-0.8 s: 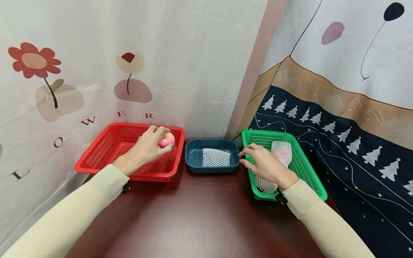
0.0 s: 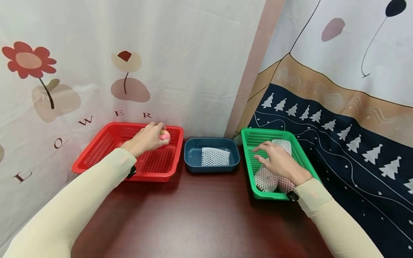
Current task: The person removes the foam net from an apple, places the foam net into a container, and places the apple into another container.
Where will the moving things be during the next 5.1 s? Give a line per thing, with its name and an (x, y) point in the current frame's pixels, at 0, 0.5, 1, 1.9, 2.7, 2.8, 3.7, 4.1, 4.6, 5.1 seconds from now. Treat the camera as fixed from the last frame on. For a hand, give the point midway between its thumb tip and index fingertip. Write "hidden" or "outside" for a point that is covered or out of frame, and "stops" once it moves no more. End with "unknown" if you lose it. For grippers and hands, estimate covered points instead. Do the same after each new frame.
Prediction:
red apple: (165, 136) (167, 140) (169, 145) (167, 149) stops
red apple: (284, 150) (284, 150) (284, 150) (284, 150) (284, 150) (284, 150) (284, 150) (276, 152) stops
white foam net: (283, 147) (283, 147) (283, 147) (283, 147) (283, 147) (283, 147) (283, 147) (274, 147) stops
left hand: (160, 135) (163, 138) (166, 142) (168, 138) (187, 143) (191, 145) (224, 164) (238, 171) (248, 175) (255, 175)
right hand: (249, 154) (254, 153) (258, 151) (264, 146) (269, 145) (270, 144) (276, 147) (274, 146) (272, 146) (271, 150)

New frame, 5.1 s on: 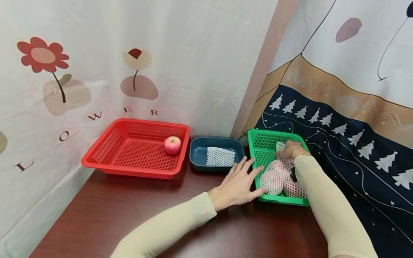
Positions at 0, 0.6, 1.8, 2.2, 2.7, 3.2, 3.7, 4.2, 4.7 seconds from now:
red apple: (282, 153) (280, 153) (279, 152) (278, 150) (277, 145) (275, 143) (271, 143) (268, 144) (263, 147)
white foam net: (281, 149) (279, 149) (277, 149) (276, 147) (276, 143) (273, 142) (270, 142) (266, 143) (262, 145)
right hand: (278, 152) (276, 155) (275, 151) (274, 147) (271, 142) (268, 139) (265, 140) (261, 141) (256, 143)

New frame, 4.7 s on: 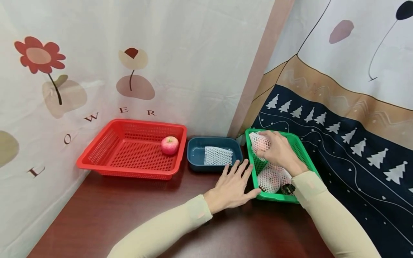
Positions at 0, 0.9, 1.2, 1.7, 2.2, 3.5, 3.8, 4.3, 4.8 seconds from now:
red apple: (261, 145) (248, 153) (241, 158) (231, 169) (218, 183) (213, 191) stops
white foam net: (259, 144) (245, 151) (239, 157) (229, 167) (215, 181) (209, 191) stops
left hand: (251, 177) (231, 178) (221, 178) (208, 178) (197, 180) (189, 186) (189, 187) (191, 188) (196, 188)
right hand: (253, 142) (239, 150) (232, 156) (222, 168) (209, 183) (203, 189) (204, 190) (208, 190) (208, 192)

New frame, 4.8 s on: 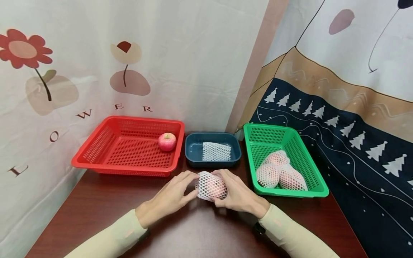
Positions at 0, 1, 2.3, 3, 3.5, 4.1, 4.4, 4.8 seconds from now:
red apple: (214, 187) (211, 190) (207, 187) (202, 185) (198, 181) (197, 181) (199, 179) (200, 178)
white foam net: (210, 186) (213, 191) (214, 187) (210, 186) (209, 182) (212, 182) (217, 182) (220, 183)
left hand: (194, 185) (204, 189) (203, 185) (197, 185) (193, 179) (198, 180) stops
right hand: (207, 188) (204, 185) (207, 183) (215, 179) (212, 182) (206, 182) (208, 180) (211, 178)

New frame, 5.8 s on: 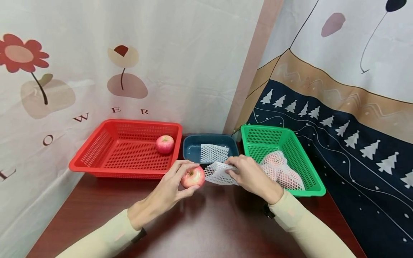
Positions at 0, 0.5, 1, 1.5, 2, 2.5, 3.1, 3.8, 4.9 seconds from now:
red apple: (193, 177) (192, 181) (192, 182) (193, 184) (193, 185) (193, 183) (189, 171) (179, 157) (160, 142)
white foam net: (220, 173) (221, 156) (215, 142) (210, 136) (210, 145) (209, 147) (212, 146) (216, 146) (216, 146)
left hand: (193, 178) (193, 181) (195, 184) (195, 187) (195, 188) (195, 187) (191, 174) (180, 157) (158, 140)
right hand: (219, 170) (218, 152) (215, 137) (211, 135) (205, 151) (203, 154) (209, 149) (215, 151) (225, 154)

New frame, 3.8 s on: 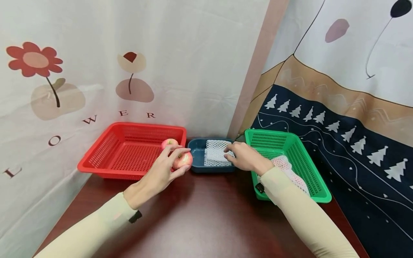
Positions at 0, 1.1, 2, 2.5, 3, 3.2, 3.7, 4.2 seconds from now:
red apple: (183, 160) (164, 145) (157, 137) (153, 138) (148, 143) (148, 144) (149, 147) (149, 147)
left hand: (183, 160) (163, 143) (156, 135) (150, 136) (149, 140) (150, 141) (147, 144) (150, 140)
right hand: (219, 155) (228, 158) (246, 157) (254, 156) (260, 153) (262, 152) (267, 152) (269, 152)

